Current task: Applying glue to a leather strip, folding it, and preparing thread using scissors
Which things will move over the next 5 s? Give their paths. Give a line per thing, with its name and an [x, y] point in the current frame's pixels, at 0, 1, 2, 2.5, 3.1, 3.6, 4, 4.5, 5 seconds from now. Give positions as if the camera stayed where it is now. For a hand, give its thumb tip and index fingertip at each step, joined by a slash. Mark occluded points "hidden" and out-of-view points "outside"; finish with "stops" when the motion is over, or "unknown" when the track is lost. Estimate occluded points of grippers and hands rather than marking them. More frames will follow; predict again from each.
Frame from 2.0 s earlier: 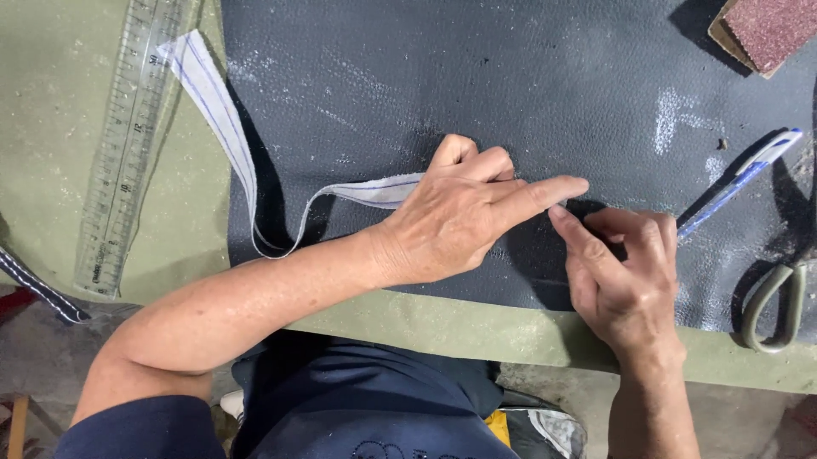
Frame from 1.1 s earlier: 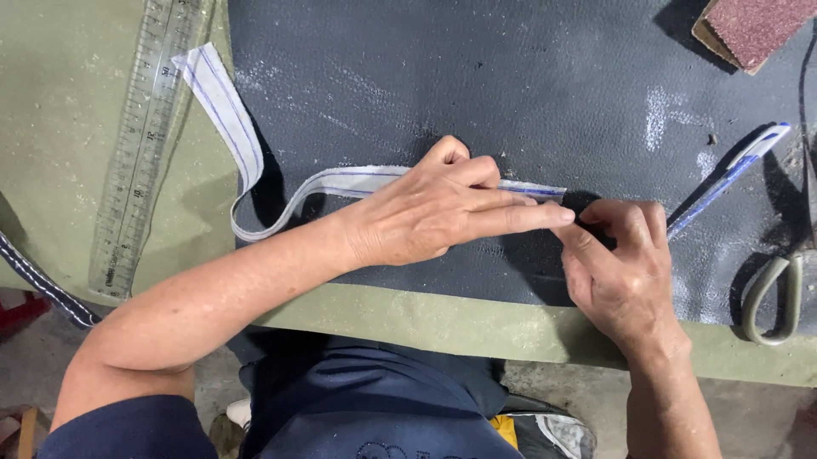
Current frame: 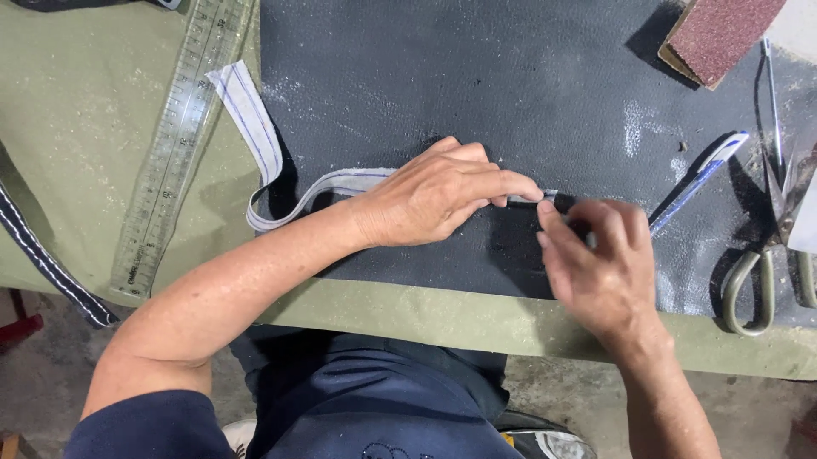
black leather strip with pale backing: [340, 181] [342, 186] [348, 188] [354, 197] [453, 302] [512, 159] [488, 219] [475, 251] [487, 244]
left hand: [484, 194]/[535, 195] [508, 200]/[539, 138] [501, 215]/[522, 159] [498, 210]/[502, 202] [520, 136]/[519, 90] [346, 7]/outside [288, 111]/[317, 83] [279, 119]/[297, 67] [314, 118]/[289, 55]
right hand: [549, 231]/[543, 209] [537, 205]/[549, 218] [531, 229]/[549, 182] [532, 246]/[561, 178] [449, 237]/[446, 195] [645, 265]/[625, 230] [610, 283]/[615, 252] [652, 288]/[654, 266] [646, 275]/[649, 267]

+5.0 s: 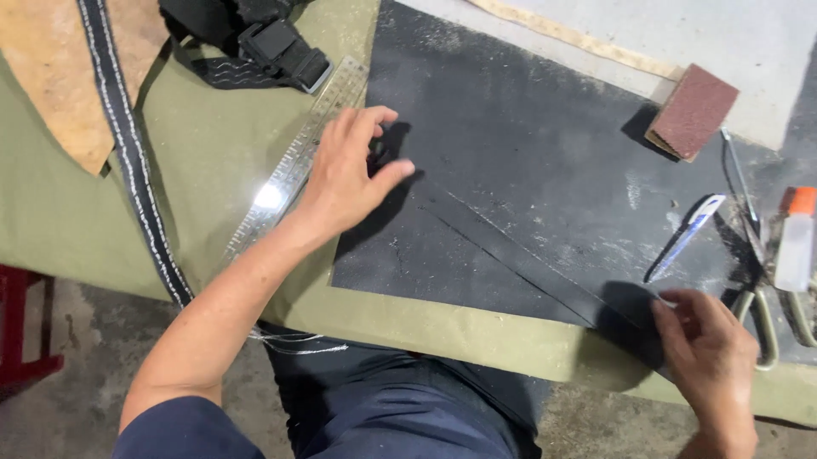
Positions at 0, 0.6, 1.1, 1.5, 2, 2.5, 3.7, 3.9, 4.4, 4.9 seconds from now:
black leather strip with pale backing: [527, 265] [512, 248] [554, 225] [549, 253] [541, 261] stops
left hand: [405, 164]/[394, 123] [392, 163]/[398, 137] [385, 150]/[403, 128] [388, 164]/[405, 135] [371, 159]/[384, 133] [363, 195]/[380, 173] [381, 210]/[382, 191] [380, 211]/[382, 193] [379, 199]/[386, 188] [466, 250]/[478, 233]
right hand: [659, 306]/[661, 299] [585, 320]/[600, 306] [698, 291]/[690, 284] [662, 325]/[668, 314] [688, 307]/[695, 310] [752, 264]/[749, 288] outside outside unknown

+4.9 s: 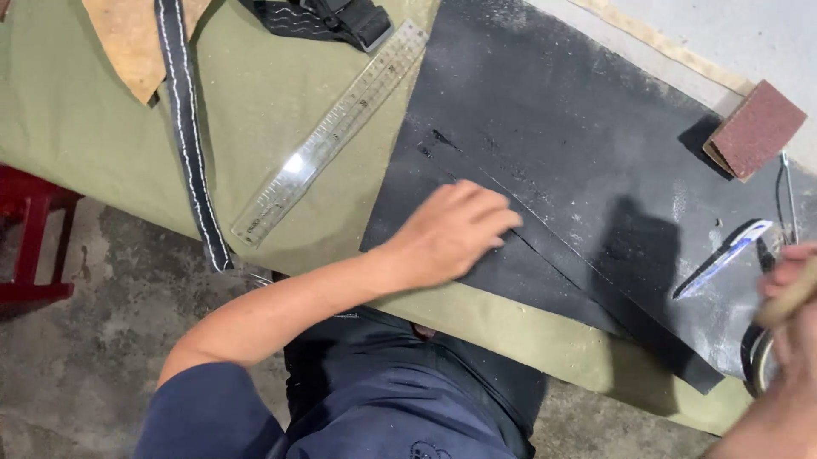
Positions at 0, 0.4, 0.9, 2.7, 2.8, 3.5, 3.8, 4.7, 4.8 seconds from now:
black leather strip with pale backing: [568, 260] [557, 245] [548, 262] [532, 244] stops
small wooden-handled awl: [792, 296] [645, 256] [666, 302] hidden hidden [472, 211] [478, 152] [497, 130] [524, 146]
spool of rust-brown thread: hidden hidden hidden hidden [788, 293] [395, 198] [387, 192] [337, 188] [328, 185]
left hand: [499, 238]/[515, 222] [530, 245]/[567, 220] [522, 217]/[518, 191] [483, 235]/[480, 210] [510, 259]/[501, 206] [415, 158]/[408, 153] [400, 148]/[420, 142] [401, 208]/[415, 163] [383, 194]/[394, 148]
right hand: [810, 247]/[787, 258] [605, 268]/[599, 253] [621, 324]/[629, 326] unknown

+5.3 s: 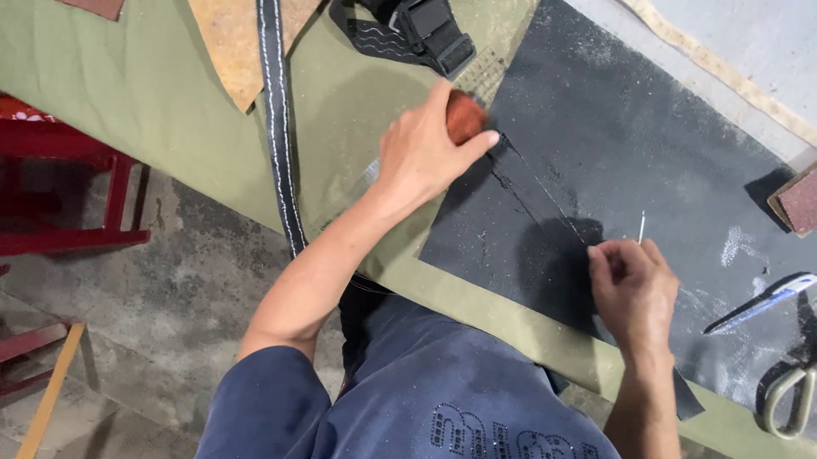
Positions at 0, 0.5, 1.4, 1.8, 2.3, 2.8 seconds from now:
small wooden-handled awl: [637, 258] [633, 258] [639, 263] [746, 308] [726, 302] [726, 318]
spool of rust-brown thread: [453, 124] [451, 130] [453, 134] [482, 130] [636, 132] [626, 208]
left hand: [494, 136]/[454, 104] [507, 124]/[476, 88] [512, 126]/[476, 93] [551, 98]/[507, 51] [679, 168]/[681, 68] [696, 200]/[715, 133]
right hand: [596, 252]/[598, 259] [594, 257]/[595, 266] [597, 257]/[601, 270] [726, 266]/[719, 278] [705, 278]/[718, 267] [589, 258]/[605, 205]

